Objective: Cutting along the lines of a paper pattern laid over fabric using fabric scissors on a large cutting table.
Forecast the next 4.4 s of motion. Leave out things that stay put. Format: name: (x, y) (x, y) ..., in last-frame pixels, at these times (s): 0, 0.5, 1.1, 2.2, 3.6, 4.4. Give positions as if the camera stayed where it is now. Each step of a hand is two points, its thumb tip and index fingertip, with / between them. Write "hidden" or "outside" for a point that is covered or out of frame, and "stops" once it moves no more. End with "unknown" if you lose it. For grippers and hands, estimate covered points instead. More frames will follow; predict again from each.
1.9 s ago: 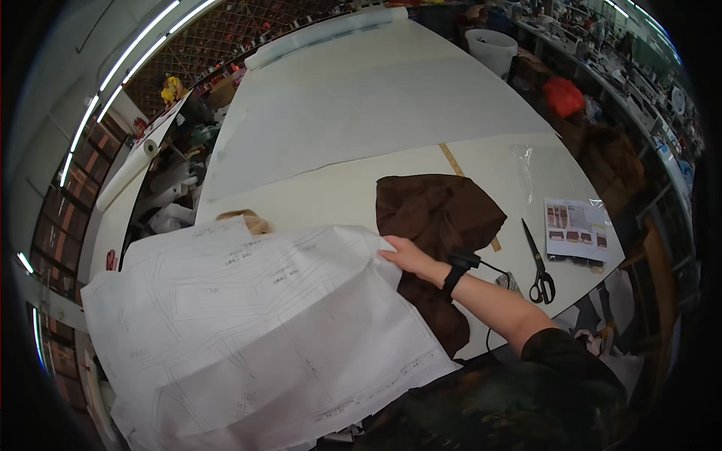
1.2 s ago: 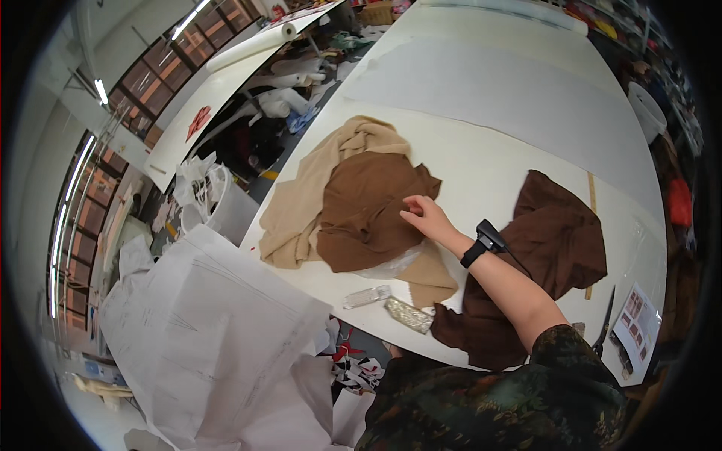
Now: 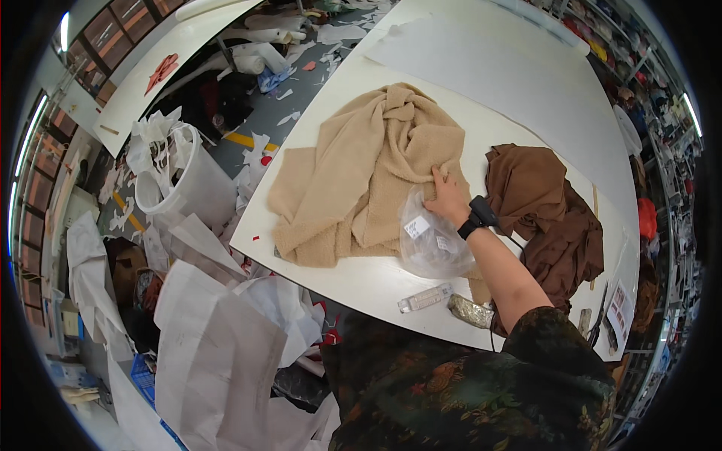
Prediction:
white paper pattern sheet: (220, 361) outside outside outside (507, 447) (459, 408)
beige fabric with clear plastic bag: (372, 180) (379, 169) (216, 357) (211, 432) hidden hidden
left hand: (235, 447)/(238, 449) outside unknown
right hand: (428, 203)/(438, 173) (426, 69)/(425, 41) (146, 422)/(120, 407) unknown

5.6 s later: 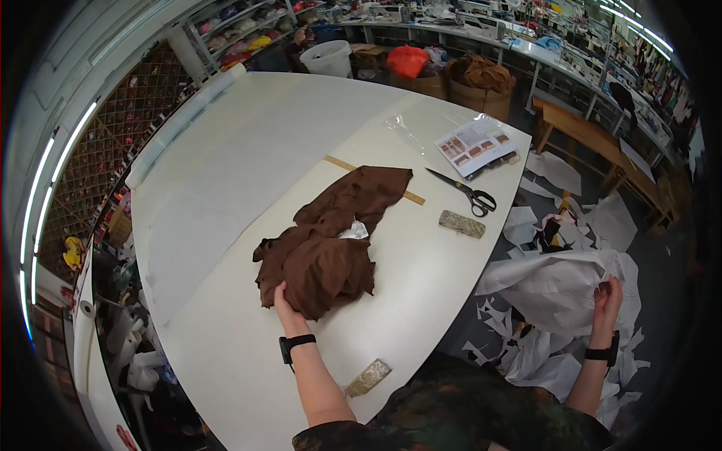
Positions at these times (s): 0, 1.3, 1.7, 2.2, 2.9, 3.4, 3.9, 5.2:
white paper pattern sheet: (558, 291) (581, 234) (574, 272) (559, 276) (436, 159) (256, 310) stops
large dark brown fabric: (327, 248) hidden (261, 437) (292, 417) hidden hidden hidden hidden
printed spec sheet with plastic sleeve: (477, 145) (477, 145) (477, 145) (477, 145) (477, 145) (477, 145) (460, 146) (448, 129)
right hand: (613, 279)/(614, 282) (643, 168)/(634, 156) (630, 248)/(629, 243) (582, 252)/(582, 254) (407, 221)/(398, 196) (470, 175)/(468, 156) (489, 140)/(494, 137) (472, 119)/(476, 121)

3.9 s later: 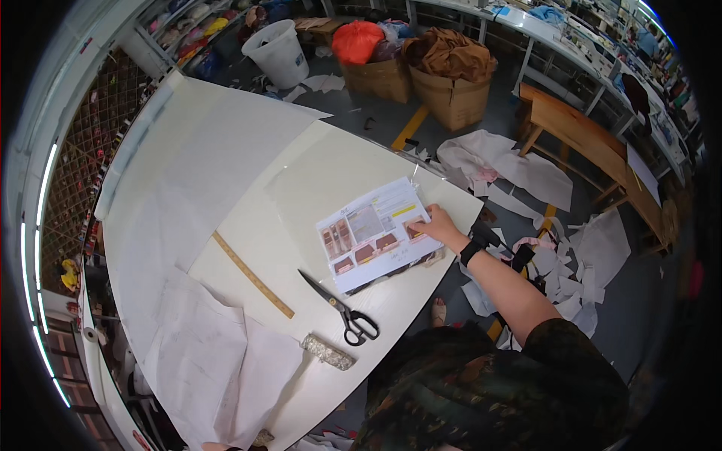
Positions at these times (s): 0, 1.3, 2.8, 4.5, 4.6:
printed spec sheet with plastic sleeve: (375, 233) (368, 190) (553, 102) hidden hidden
left hand: (199, 448)/outside (309, 236)/(303, 231) (384, 151)/(365, 158) (463, 236)/(458, 265) (464, 226)/(460, 257)
right hand: (414, 227)/(429, 211) (403, 179)/(412, 175) (570, 102)/(569, 101) (448, 100)/(451, 102) (410, 99)/(411, 100)

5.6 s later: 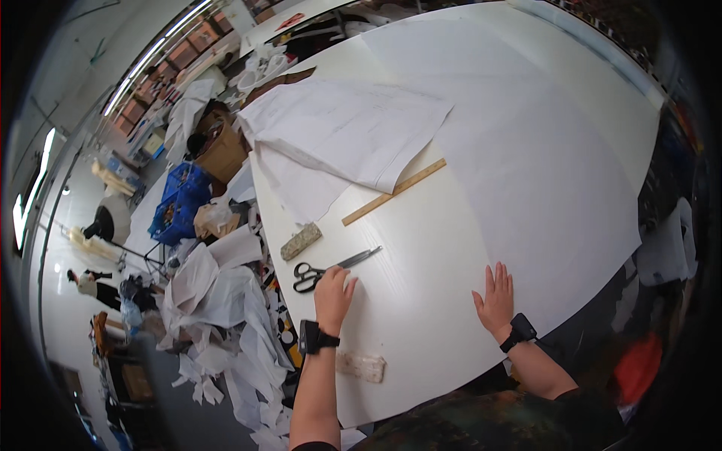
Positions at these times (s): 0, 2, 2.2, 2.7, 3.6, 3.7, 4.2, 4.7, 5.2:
long wooden ruler: (395, 192) (452, 283) (439, 278) (423, 247) (438, 333) (450, 313) (375, 337) (355, 343) (348, 330)
left hand: (356, 283)/(348, 276) (268, 370)/(271, 363) (248, 344)/(251, 338) (254, 261)/(260, 254) (354, 237)/(376, 226) (353, 227)/(373, 214) (358, 235)/(378, 223) (372, 244)/(390, 232) (377, 274)/(405, 272)
right hand: (477, 296)/(492, 271) (445, 312)/(457, 294) (433, 310)/(447, 292) (416, 280)/(426, 260) (443, 282)/(452, 286) (434, 255)/(445, 256) (377, 273)/(402, 286) (360, 305)/(368, 312) (337, 325)/(344, 333)

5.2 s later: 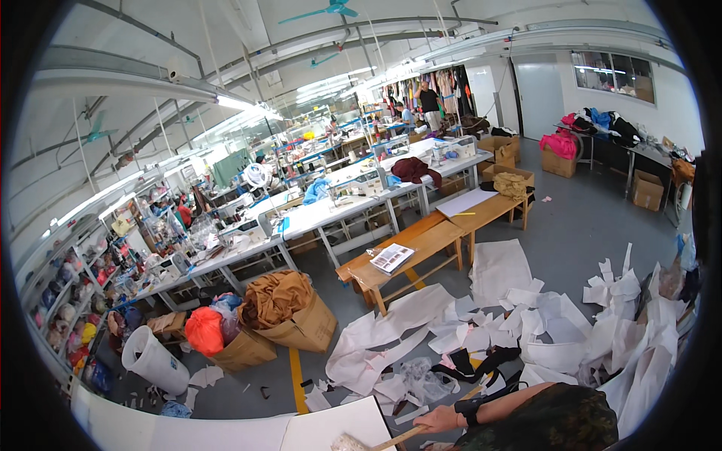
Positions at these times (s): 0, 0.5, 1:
long wooden ruler: (412, 431) (349, 437) (327, 424)
left hand: outside outside/(363, 450) outside/(360, 443)
right hand: (421, 436)/(416, 428) (430, 426)/(428, 419) (446, 414)/(445, 408)

